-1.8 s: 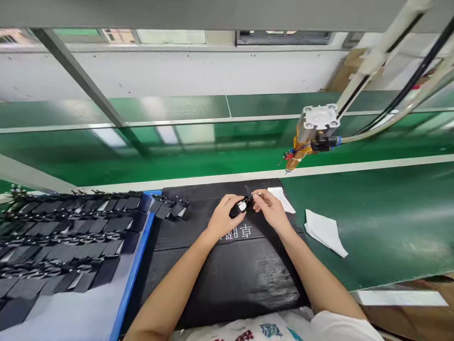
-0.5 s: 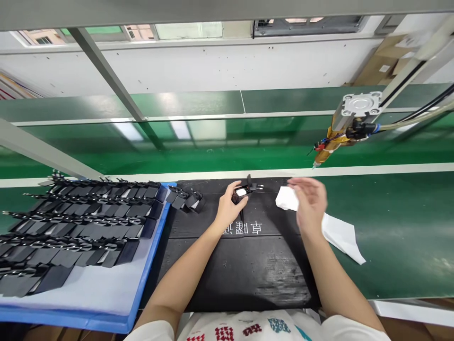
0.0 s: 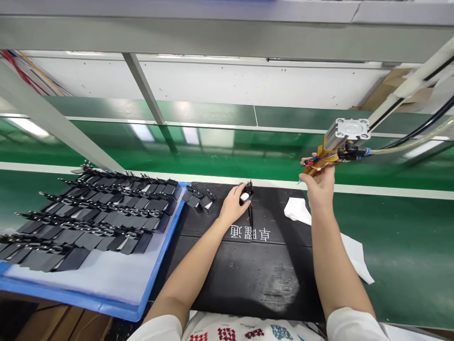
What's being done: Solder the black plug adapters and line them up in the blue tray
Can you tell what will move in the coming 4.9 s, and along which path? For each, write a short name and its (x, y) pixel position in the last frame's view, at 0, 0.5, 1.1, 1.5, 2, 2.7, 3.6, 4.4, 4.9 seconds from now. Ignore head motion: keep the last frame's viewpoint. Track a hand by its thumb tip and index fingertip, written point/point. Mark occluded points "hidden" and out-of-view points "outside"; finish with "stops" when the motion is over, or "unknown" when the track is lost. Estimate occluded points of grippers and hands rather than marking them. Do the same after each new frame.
hanging pneumatic dispenser tool: (339, 146) (278, 154) (267, 156) (256, 160) (230, 173) (258, 164) (331, 153) (334, 155) (330, 155)
left hand: (246, 200)/(246, 184) (250, 198)/(248, 185) (257, 199)/(252, 187) (256, 200)/(252, 187) (261, 203)/(259, 192) (246, 202)/(246, 191) (242, 199)/(248, 184) (248, 199)/(245, 192) (249, 196)/(243, 187)
right hand: (297, 169)/(311, 155) (252, 179)/(265, 166) (255, 178)/(265, 169) (250, 183)/(263, 171) (242, 191)/(255, 178) (253, 188)/(256, 175) (264, 182)/(265, 178) (265, 181)/(261, 180) (267, 180)/(264, 177)

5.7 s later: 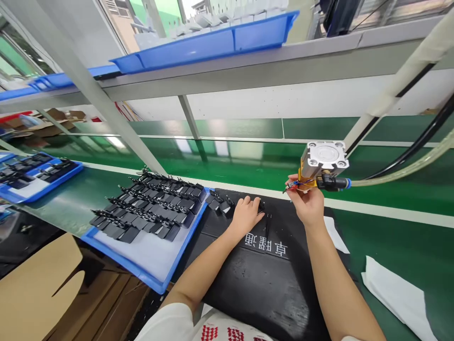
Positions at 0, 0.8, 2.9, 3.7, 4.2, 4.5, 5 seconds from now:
hanging pneumatic dispenser tool: (319, 166) (314, 164) (299, 185) (326, 162) (327, 160) (339, 160) (355, 160)
black plug adapter: (260, 206) (231, 213) (147, 243) stops
black plug adapter: (226, 207) (223, 205) (136, 241) stops
black plug adapter: (215, 204) (214, 202) hidden (127, 237) stops
black plug adapter: (210, 198) (210, 198) (210, 198) (214, 198) (239, 197) (251, 201) (244, 201)
left hand: (261, 212)/(259, 202) (234, 215)/(219, 195) (151, 241)/(128, 242) (217, 204)/(213, 195) (240, 200)/(239, 199) (260, 209)/(249, 200) (247, 206)/(244, 196)
right hand: (286, 186)/(287, 183) (286, 186)/(287, 184) (284, 183)/(298, 180) (290, 186)/(294, 177) (298, 184)/(297, 180) (302, 184)/(303, 178) (307, 183)/(311, 174)

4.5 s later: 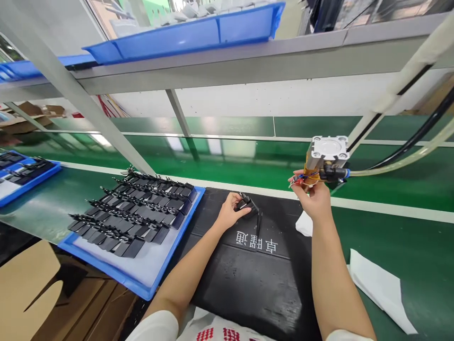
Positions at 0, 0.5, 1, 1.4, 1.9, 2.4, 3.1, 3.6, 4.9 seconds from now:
hanging pneumatic dispenser tool: (324, 160) (339, 160) (332, 161) (350, 161) (317, 160) (293, 157) (306, 159) (323, 162) (325, 170)
black plug adapter: (242, 202) (235, 201) (220, 195) (214, 193) stops
black plug adapter: (301, 174) (301, 174) (301, 174) (301, 174) (301, 174) (286, 183) (262, 197) (254, 192) (252, 201)
left hand: (250, 209)/(240, 201) (238, 206)/(235, 196) (223, 199)/(219, 191) (224, 192)/(214, 186) (281, 189)/(274, 173) (279, 177)/(278, 172) (250, 203)/(260, 191) (249, 205)/(259, 191) (266, 213)/(265, 199)
right hand: (290, 183)/(291, 177) (295, 183)/(298, 174) (300, 183)/(299, 180) (319, 180)/(320, 182) (309, 179)/(309, 180) (300, 181)/(300, 179) (297, 180)/(294, 181) (290, 182)/(290, 180) (261, 193)/(268, 183)

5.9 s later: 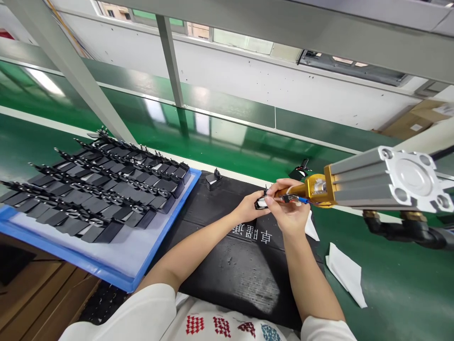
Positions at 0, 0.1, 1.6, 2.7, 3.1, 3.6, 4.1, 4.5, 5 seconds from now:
hanging pneumatic dispenser tool: (369, 182) (369, 182) (379, 173) (379, 171) (375, 172) stops
black plug adapter: (262, 201) (262, 202) (255, 188) (253, 196) (253, 196) (235, 183) (235, 183) (232, 183) (228, 183)
black plug adapter: (301, 172) (301, 172) (301, 172) (301, 172) (301, 172) (301, 172) (245, 145) (262, 185) (259, 184)
right hand: (263, 196)/(280, 183) (263, 196)/(280, 183) (305, 191)/(302, 183) (310, 189)/(301, 187) (308, 188)/(301, 186) (308, 188)/(299, 184) (309, 187)/(302, 189) stops

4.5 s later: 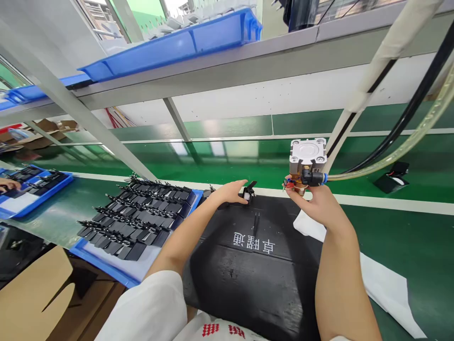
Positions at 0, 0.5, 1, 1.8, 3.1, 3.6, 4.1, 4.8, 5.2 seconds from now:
hanging pneumatic dispenser tool: (306, 163) (304, 161) (304, 161) (308, 160) (316, 158) (332, 170) stops
black plug adapter: (220, 197) (218, 197) (218, 198) (215, 197) (211, 202) (229, 215) (214, 221) (209, 221) (208, 225)
left hand: (245, 203)/(248, 183) (222, 200)/(222, 194) (220, 202)/(222, 196) (220, 204)/(221, 197) (203, 183)/(212, 182) (247, 213)/(242, 196) (232, 207)/(235, 184) (228, 200)/(219, 187) (216, 221)/(211, 166)
right hand: (288, 188)/(287, 189) (288, 188)/(288, 192) (289, 188)/(290, 194) (291, 187)/(294, 193) (296, 186)/(303, 187) (242, 219)/(238, 187) (234, 215)/(229, 197) stops

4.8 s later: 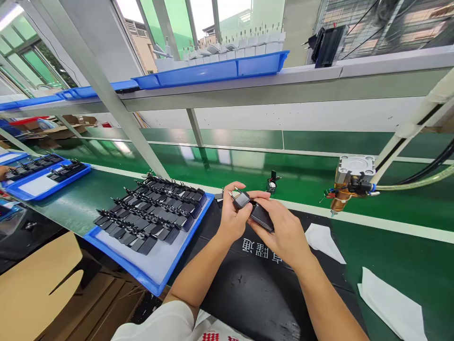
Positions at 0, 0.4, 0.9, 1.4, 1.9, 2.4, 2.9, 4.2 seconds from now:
black plug adapter: (255, 212) (259, 213) (253, 217) (250, 220) (245, 220) (236, 218) (230, 224) (231, 226)
left hand: (254, 202)/(242, 190) (247, 217)/(239, 170) (249, 214)/(256, 196) (247, 222)/(251, 212) (245, 213)/(239, 209) (241, 217)/(240, 203) (235, 230)/(231, 219) (230, 229)/(231, 219)
right hand: (252, 218)/(251, 198) (254, 217)/(252, 200) (251, 219)/(251, 204) (251, 219)/(246, 205) (252, 218)/(245, 204) (241, 219)/(232, 205) (227, 179)/(222, 171) (236, 236)/(235, 221)

